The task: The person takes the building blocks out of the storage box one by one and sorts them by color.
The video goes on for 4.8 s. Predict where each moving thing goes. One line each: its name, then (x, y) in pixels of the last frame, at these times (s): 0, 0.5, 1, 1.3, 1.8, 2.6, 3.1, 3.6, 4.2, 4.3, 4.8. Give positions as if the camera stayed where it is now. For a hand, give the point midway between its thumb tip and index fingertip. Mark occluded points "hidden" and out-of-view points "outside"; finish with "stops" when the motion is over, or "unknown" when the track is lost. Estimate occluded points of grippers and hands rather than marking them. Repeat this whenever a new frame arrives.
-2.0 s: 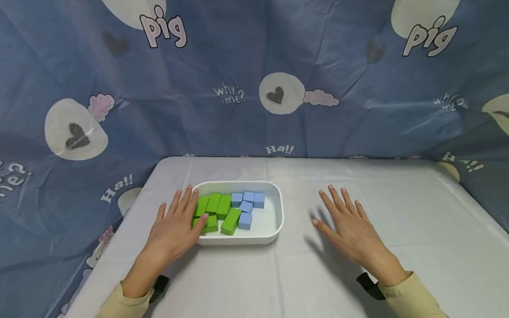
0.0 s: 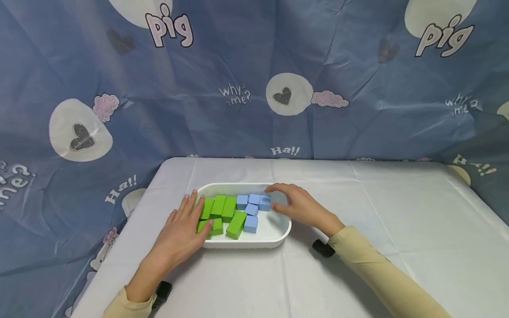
light blue cube: (265, 202) (265, 205) (265, 207) (264, 206) (268, 196) (292, 184) (303, 193) (303, 200) stops
right hand: (263, 199) (260, 203) (260, 206) (259, 205) (264, 195) (288, 183) (297, 191) (298, 198) (300, 194) (299, 192) (287, 188)

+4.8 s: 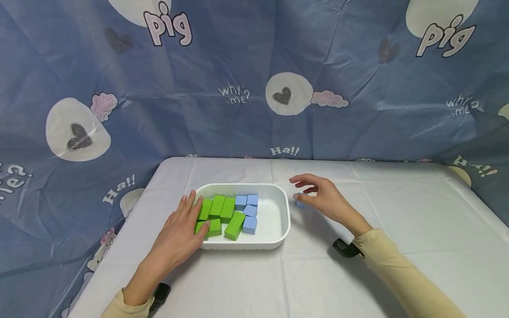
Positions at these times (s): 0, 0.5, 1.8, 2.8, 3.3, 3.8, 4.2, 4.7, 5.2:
light blue cube: (252, 201) (252, 201) (255, 207) (259, 210) (259, 208) (260, 205) (262, 200) (268, 189) (277, 184)
right hand: (287, 189) (267, 197) (254, 204) (254, 210) (254, 209) (255, 205) (257, 200) (263, 190) (272, 184)

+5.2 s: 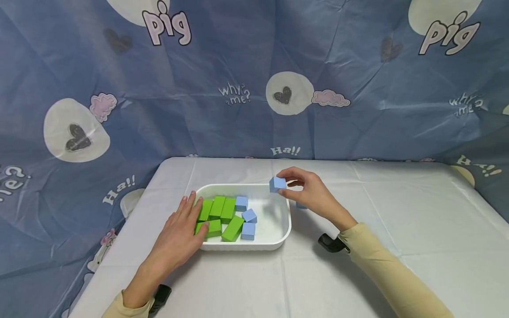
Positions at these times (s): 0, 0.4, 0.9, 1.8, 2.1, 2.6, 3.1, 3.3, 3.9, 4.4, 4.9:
light blue cube: (278, 185) (289, 184) (301, 185) (325, 193) (327, 198) (327, 202) stops
right hand: (273, 185) (284, 183) (297, 185) (320, 193) (322, 197) (322, 202) (322, 200) (322, 196) (310, 192) (293, 189) (267, 200)

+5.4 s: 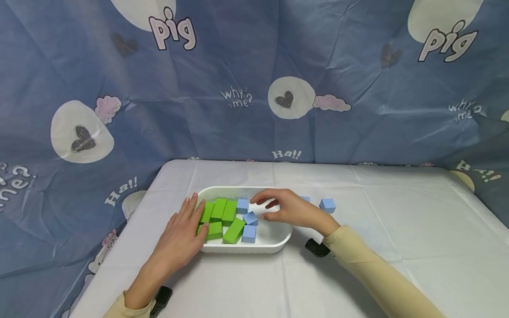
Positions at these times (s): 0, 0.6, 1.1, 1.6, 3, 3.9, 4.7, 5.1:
light blue cube: (251, 219) (251, 218) (250, 218) (249, 215) (266, 203) (305, 194) (334, 191) (346, 193)
right hand: (251, 210) (246, 218) (247, 218) (245, 215) (262, 202) (302, 193) (330, 190) (342, 192)

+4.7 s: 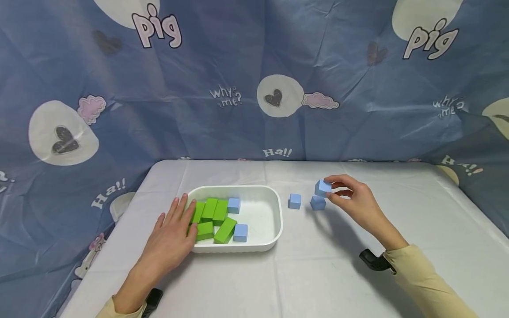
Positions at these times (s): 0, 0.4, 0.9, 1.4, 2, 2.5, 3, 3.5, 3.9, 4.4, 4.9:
light blue cube: (323, 188) (335, 190) (341, 195) (341, 204) stops
right hand: (319, 188) (331, 189) (337, 193) (338, 200) (341, 190) (319, 188) (284, 194) (252, 207) (241, 220) (236, 230) (237, 231)

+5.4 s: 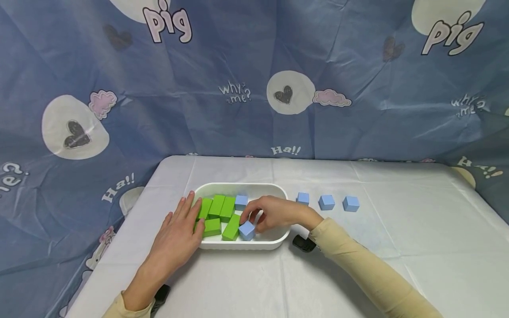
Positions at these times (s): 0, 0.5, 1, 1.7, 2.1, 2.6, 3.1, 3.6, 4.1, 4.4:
light blue cube: (247, 231) (245, 223) (245, 214) (268, 200) (285, 192) (308, 187) (332, 184) (352, 184) (371, 190) (377, 198)
right hand: (245, 227) (242, 219) (241, 211) (264, 199) (282, 191) (305, 186) (329, 184) (349, 182) (368, 188) (373, 196)

